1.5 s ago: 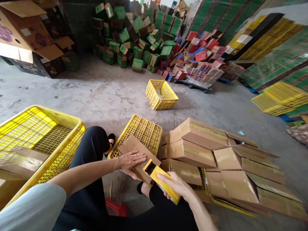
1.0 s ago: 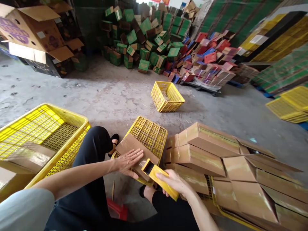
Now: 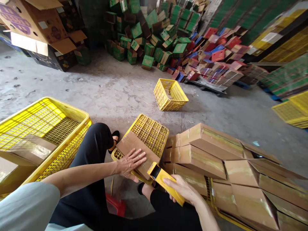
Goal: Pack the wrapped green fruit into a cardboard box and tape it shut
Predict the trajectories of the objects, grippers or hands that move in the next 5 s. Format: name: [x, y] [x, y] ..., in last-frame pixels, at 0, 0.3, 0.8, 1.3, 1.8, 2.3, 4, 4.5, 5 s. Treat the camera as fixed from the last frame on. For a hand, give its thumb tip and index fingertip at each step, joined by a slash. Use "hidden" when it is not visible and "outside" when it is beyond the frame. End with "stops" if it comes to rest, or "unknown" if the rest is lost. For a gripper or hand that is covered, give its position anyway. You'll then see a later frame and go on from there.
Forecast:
yellow tape dispenser: [166, 183] [166, 184] [170, 188] [172, 189] [171, 188] [174, 191] [172, 188] [173, 186] [171, 178]
left hand: [138, 182]/[147, 158] [143, 188]/[152, 164] [143, 186]/[152, 163] unknown
right hand: [162, 177]/[165, 181] [161, 177]/[165, 182] [167, 181]/[170, 187] [165, 182]/[170, 187] [165, 180]/[169, 190] [168, 185]/[175, 194] [162, 181]/[169, 191] [171, 178]/[175, 185] [169, 172]/[169, 179]

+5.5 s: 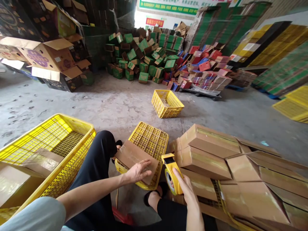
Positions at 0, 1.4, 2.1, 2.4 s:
yellow tape dispenser: [172, 174] [161, 178] [138, 161] [132, 155]
left hand: [153, 172]/[152, 162] [149, 164]/[148, 162] unknown
right hand: [173, 167]/[172, 175] [163, 174]/[161, 175] [137, 157]/[140, 162] [129, 154]/[135, 158]

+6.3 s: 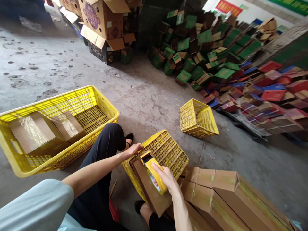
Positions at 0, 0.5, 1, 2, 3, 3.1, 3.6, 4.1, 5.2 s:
yellow tape dispenser: [154, 172] [155, 174] [155, 176] [159, 179] [162, 183] [161, 183] [164, 187] [165, 192] [169, 202]
right hand: [152, 163]/[154, 171] [153, 167]/[154, 174] [153, 166]/[153, 175] [159, 170]/[159, 180] [161, 174]/[162, 184] [161, 173]/[161, 183] [162, 176]/[163, 187] [164, 182]/[164, 192] [167, 190]/[166, 203]

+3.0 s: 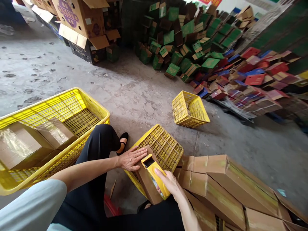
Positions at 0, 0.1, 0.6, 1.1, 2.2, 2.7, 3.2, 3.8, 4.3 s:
brown cardboard box: [150, 175] [150, 175] [150, 175] [152, 178] [153, 180] [154, 182] [154, 182] [150, 173] [151, 175]
yellow tape dispenser: [156, 176] [156, 176] [158, 179] [160, 184] [164, 193] [169, 202] [169, 205] stops
left hand: [140, 168]/[148, 154] [141, 170]/[149, 155] [140, 169]/[149, 156] [143, 177]/[153, 162] [145, 191]/[158, 169] [145, 193]/[158, 170] [149, 200]/[162, 177] [147, 183]/[158, 170] [147, 195]/[160, 176]
right hand: [155, 167]/[156, 177] [154, 167]/[156, 176] [155, 169]/[158, 179] [158, 174]/[160, 183] [162, 181]/[162, 194] [167, 192]/[168, 204] [168, 194]/[167, 205] [168, 194]/[166, 204] [167, 195]/[164, 206]

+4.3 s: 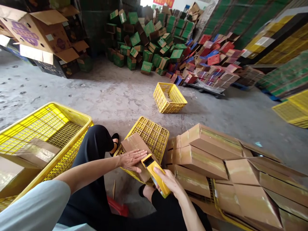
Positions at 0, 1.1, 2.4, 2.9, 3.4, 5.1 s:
brown cardboard box: [140, 157] [141, 157] [142, 158] [141, 159] [142, 159] [143, 162]
yellow tape dispenser: [156, 175] [162, 185] [164, 192] [168, 198] [168, 201] [170, 202]
left hand: [140, 173]/[148, 155] [143, 181]/[151, 160] [145, 191]/[155, 170] [145, 192]/[155, 171] [146, 199]/[158, 176] [146, 150]/[143, 138]
right hand: [153, 166]/[155, 176] [160, 175]/[160, 186] [162, 182]/[162, 192] [167, 189]/[168, 199] [167, 192]/[168, 202] [167, 190]/[169, 204]

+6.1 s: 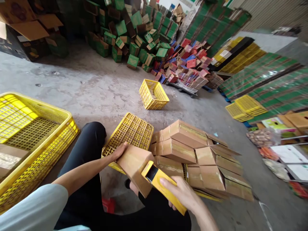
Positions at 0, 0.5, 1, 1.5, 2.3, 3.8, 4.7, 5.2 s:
brown cardboard box: [136, 167] [130, 163] [130, 160] [131, 158] [133, 157] [134, 162] [137, 163] [137, 162]
yellow tape dispenser: [164, 186] [154, 167] [152, 161] [156, 168] hidden [171, 185] stops
left hand: [129, 141]/[129, 143] [134, 161]/[144, 145] [123, 171]/[136, 153] [124, 162]/[135, 154] [125, 171]/[140, 156] [122, 177]/[139, 161] [131, 186]/[148, 170] [131, 185]/[148, 169]
right hand: [159, 178]/[163, 187] [150, 157]/[154, 168] [147, 154]/[152, 163] [152, 159]/[155, 167] unknown

